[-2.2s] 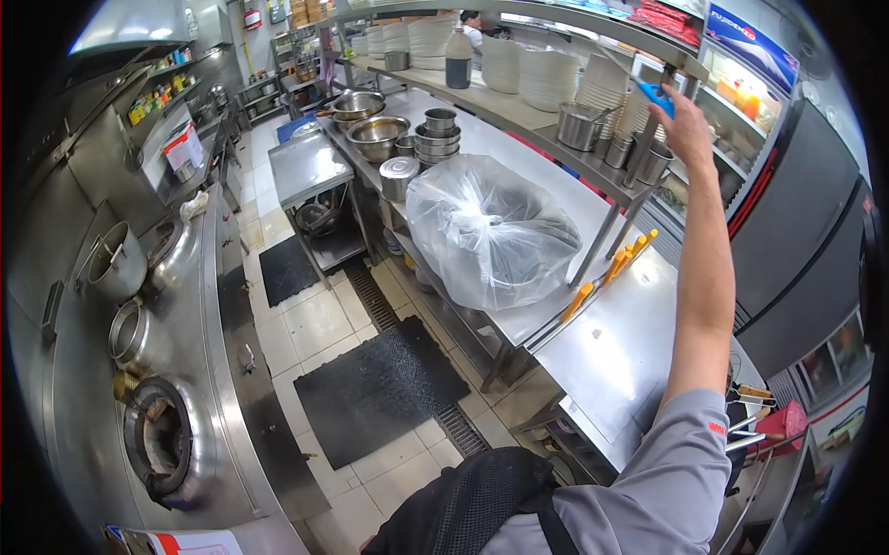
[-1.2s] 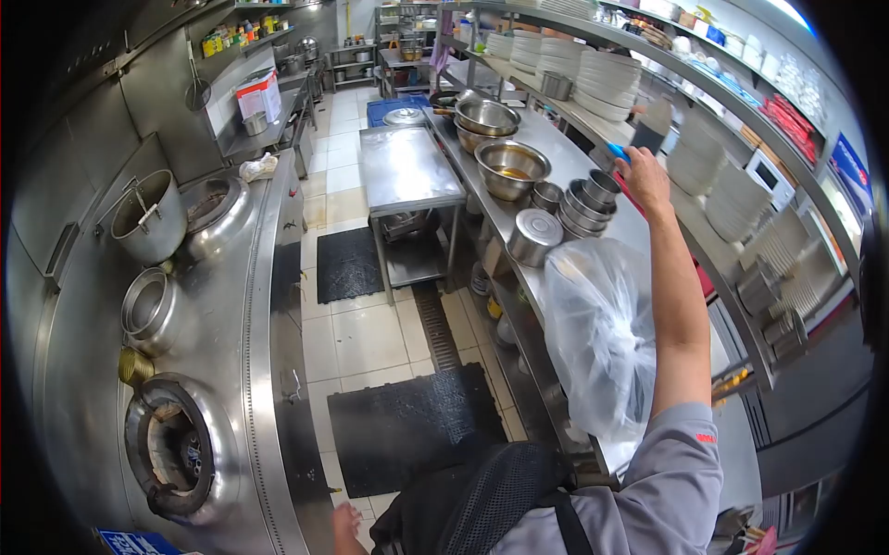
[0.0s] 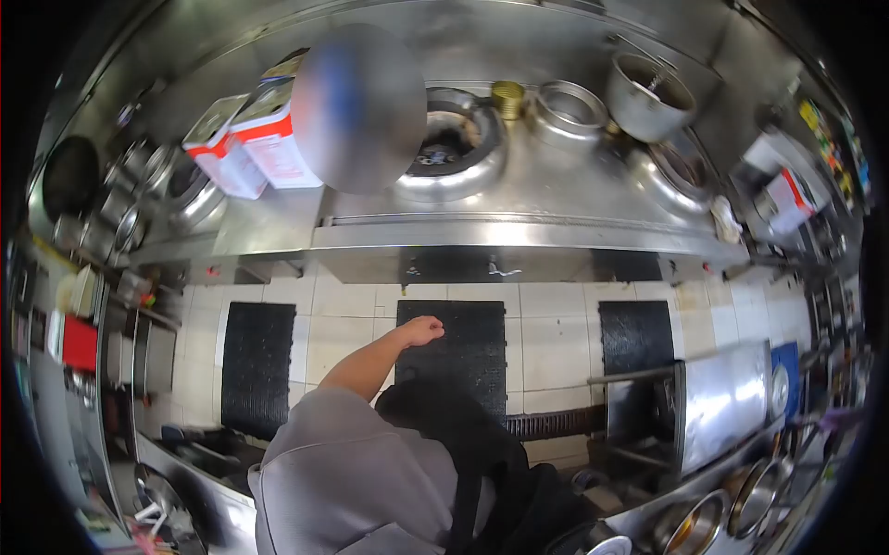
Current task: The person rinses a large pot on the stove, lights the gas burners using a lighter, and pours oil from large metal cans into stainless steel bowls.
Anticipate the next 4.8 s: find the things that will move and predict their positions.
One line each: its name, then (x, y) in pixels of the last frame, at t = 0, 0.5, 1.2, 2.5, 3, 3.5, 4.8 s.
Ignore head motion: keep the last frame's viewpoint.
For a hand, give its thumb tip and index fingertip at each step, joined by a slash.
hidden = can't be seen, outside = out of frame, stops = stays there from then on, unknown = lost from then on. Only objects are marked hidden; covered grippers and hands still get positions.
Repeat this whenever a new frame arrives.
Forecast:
white and red oil can with cut-open top: (278, 136) (278, 136) (274, 122) (253, 154) (229, 311) (308, 417) (348, 458)

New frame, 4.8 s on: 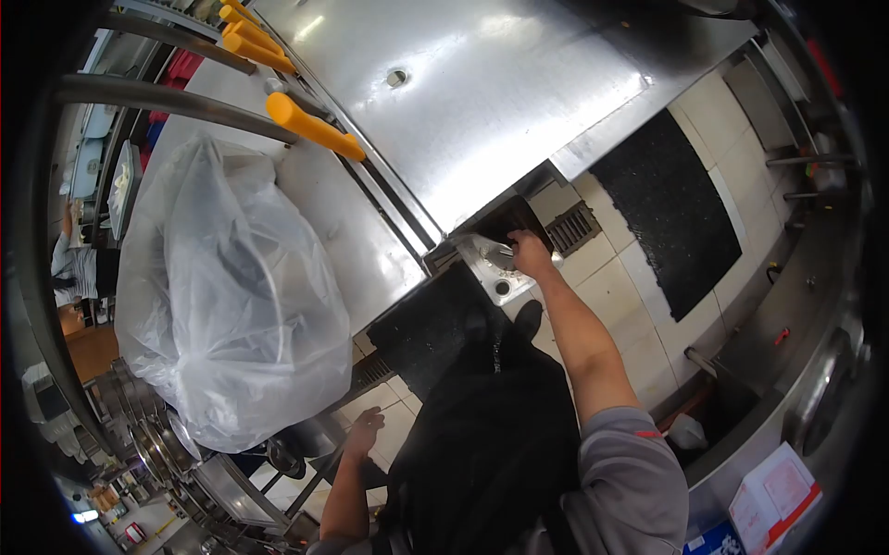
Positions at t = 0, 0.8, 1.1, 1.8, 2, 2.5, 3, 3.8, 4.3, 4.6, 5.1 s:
white and red oil can with cut-open top: (503, 253) (485, 200) stops
blue Royal Ace can: (711, 543) (711, 543) (711, 543) (711, 543) (711, 543) (696, 545) (694, 543) (699, 546) (702, 552) outside outside
left hand: (380, 418)/(378, 410) (329, 411)/(334, 404) (330, 415)/(333, 402) (441, 363)/(443, 356) (507, 368)/(506, 360) (614, 390)/(605, 381) (649, 412)/(640, 395) (651, 430)/(644, 410) (644, 418)/(636, 407) (635, 400)/(628, 387) (515, 370)/(510, 357)
right hand: (519, 250)/(512, 238) (583, 416)/(585, 408) (593, 398)/(594, 387) (771, 529)/(774, 521) unknown

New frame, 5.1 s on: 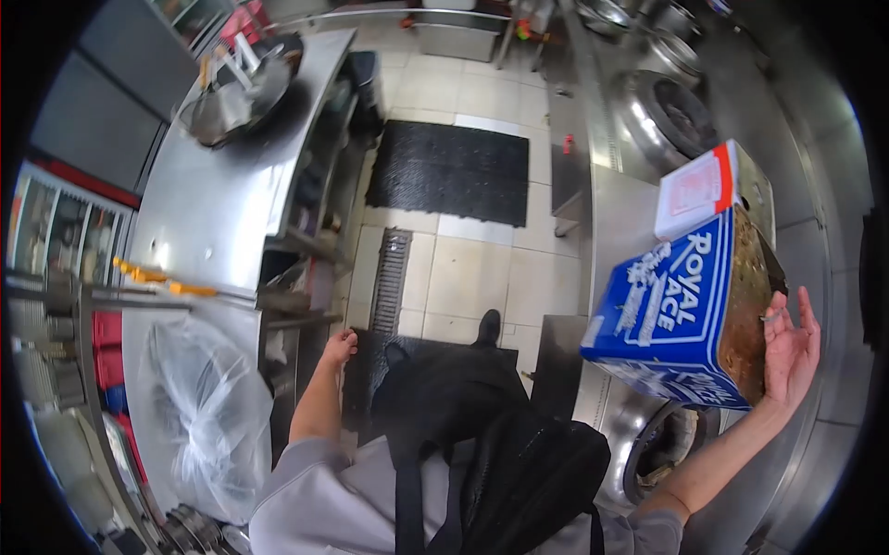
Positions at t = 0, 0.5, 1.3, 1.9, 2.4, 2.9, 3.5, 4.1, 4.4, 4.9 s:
white and red soya oil can with spout hole: (711, 191) (711, 191) (711, 191) (711, 191) (711, 191) (711, 191) (716, 208) (719, 214) (713, 222) (697, 240)
blue Royal Ace can: (683, 312) (442, 269) (349, 295) stops
left hand: (355, 334)/(355, 333) (308, 417)/(310, 416) (348, 473)/(351, 473) (321, 441)/(323, 439) (311, 403)/(313, 405) (327, 353)/(325, 359) (409, 282)/(405, 284) (431, 268)/(427, 269) (444, 260)/(442, 264) (513, 239)/(508, 234)
right hand: (806, 312)/(794, 283) (456, 254)/(459, 258) (337, 272)/(333, 278) (405, 292)/(407, 287) (511, 357)/(512, 354) (741, 221)/(740, 220) (757, 192)/(762, 192) (764, 181)/(763, 184) (760, 188)/(758, 189) (755, 208)/(751, 204)

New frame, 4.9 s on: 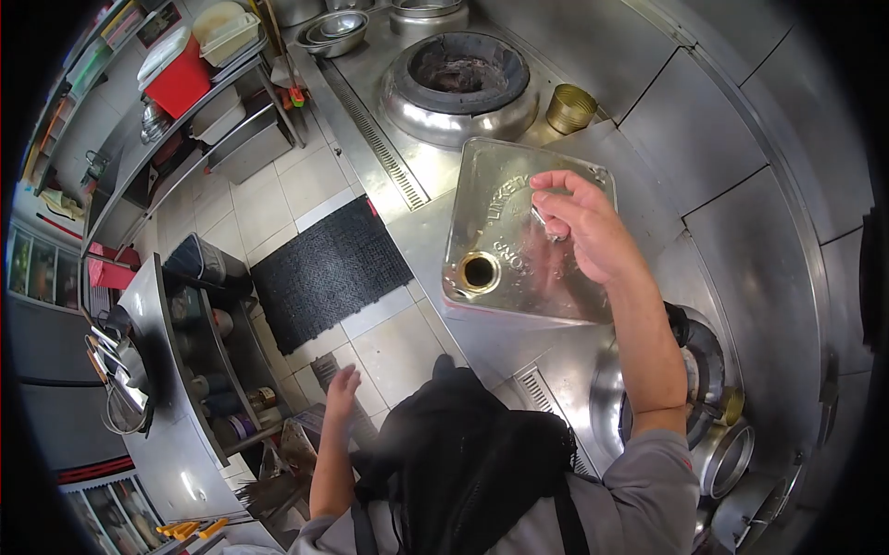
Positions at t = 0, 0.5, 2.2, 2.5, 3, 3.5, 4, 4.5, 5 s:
white and red soya oil can with spout hole: (531, 233) (495, 300) (391, 413) (371, 503) (398, 547) outside outside outside outside
left hand: (356, 374)/(353, 365) (460, 433)/(427, 384) outside outside outside outside unknown
right hand: (538, 197)/(536, 184) (525, 310)/(510, 289) (390, 539)/(397, 508) outside outside outside outside outside outside

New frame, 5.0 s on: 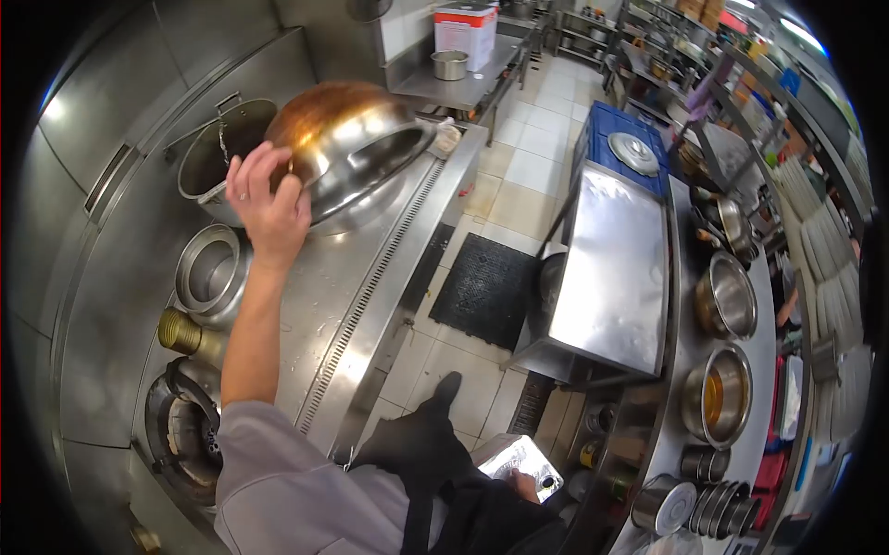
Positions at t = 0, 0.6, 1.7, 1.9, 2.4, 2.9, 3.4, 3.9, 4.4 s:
white and red soya oil can with spout hole: (517, 469) (482, 367) (512, 169) (520, 151) (534, 141) (540, 133) (543, 77) (514, 37) (469, 50)
large stainless steel bowl with scorched bottom: (347, 150) (294, 100) (412, 61) (426, 70) (430, 67) stops
left hand: (293, 185)/(293, 191) (253, 148)/(250, 156) (386, 75)/(379, 71) (405, 79)/(397, 78) (415, 75)/(400, 78) (425, 70)/(415, 76) (498, 117)/(507, 127) (472, 87)/(475, 100) (430, 85)/(429, 98)
right hand: (510, 472)/(508, 475) (485, 360)/(485, 370) (514, 163)/(515, 169) (521, 145)/(524, 152) (530, 137)/(533, 142) (535, 129)/(538, 135) (543, 35)/(544, 43) (525, 2)/(529, 10) (464, 7)/(467, 16)

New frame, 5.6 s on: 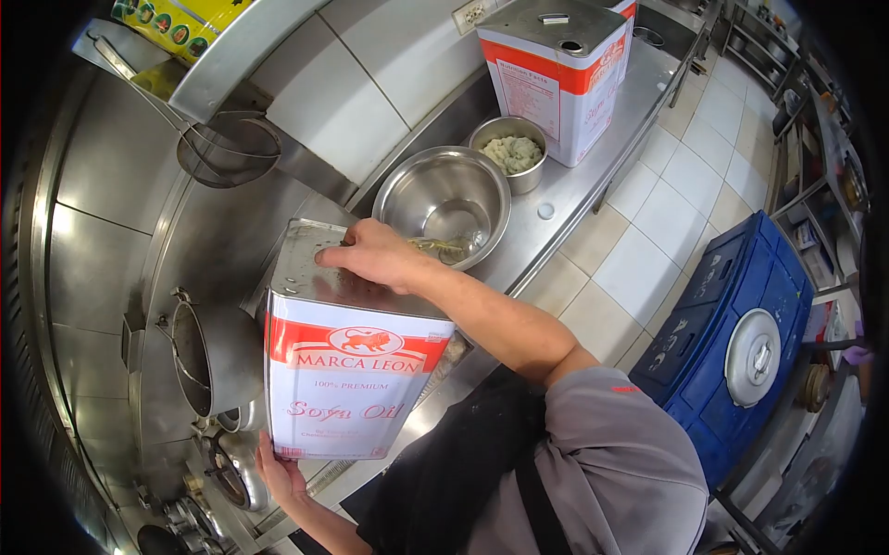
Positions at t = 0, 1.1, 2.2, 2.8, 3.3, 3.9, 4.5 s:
white and red soya oil can with spout hole: (354, 347) (353, 334) (348, 326) (347, 318) (347, 312) (341, 306) (342, 297)
left hand: (260, 435)/(268, 434) (245, 437)/(253, 439) (225, 433)/(233, 435) (217, 431)/(220, 428) (210, 427)/(213, 426) (195, 407)/(200, 410) (181, 387)/(187, 393)
right hand: (321, 262)/(347, 269) (329, 236)/(349, 245) (338, 215)/(351, 231) (347, 206)/(357, 223) (355, 202)/(362, 219) (367, 190)/(373, 208) (380, 185)/(381, 206)

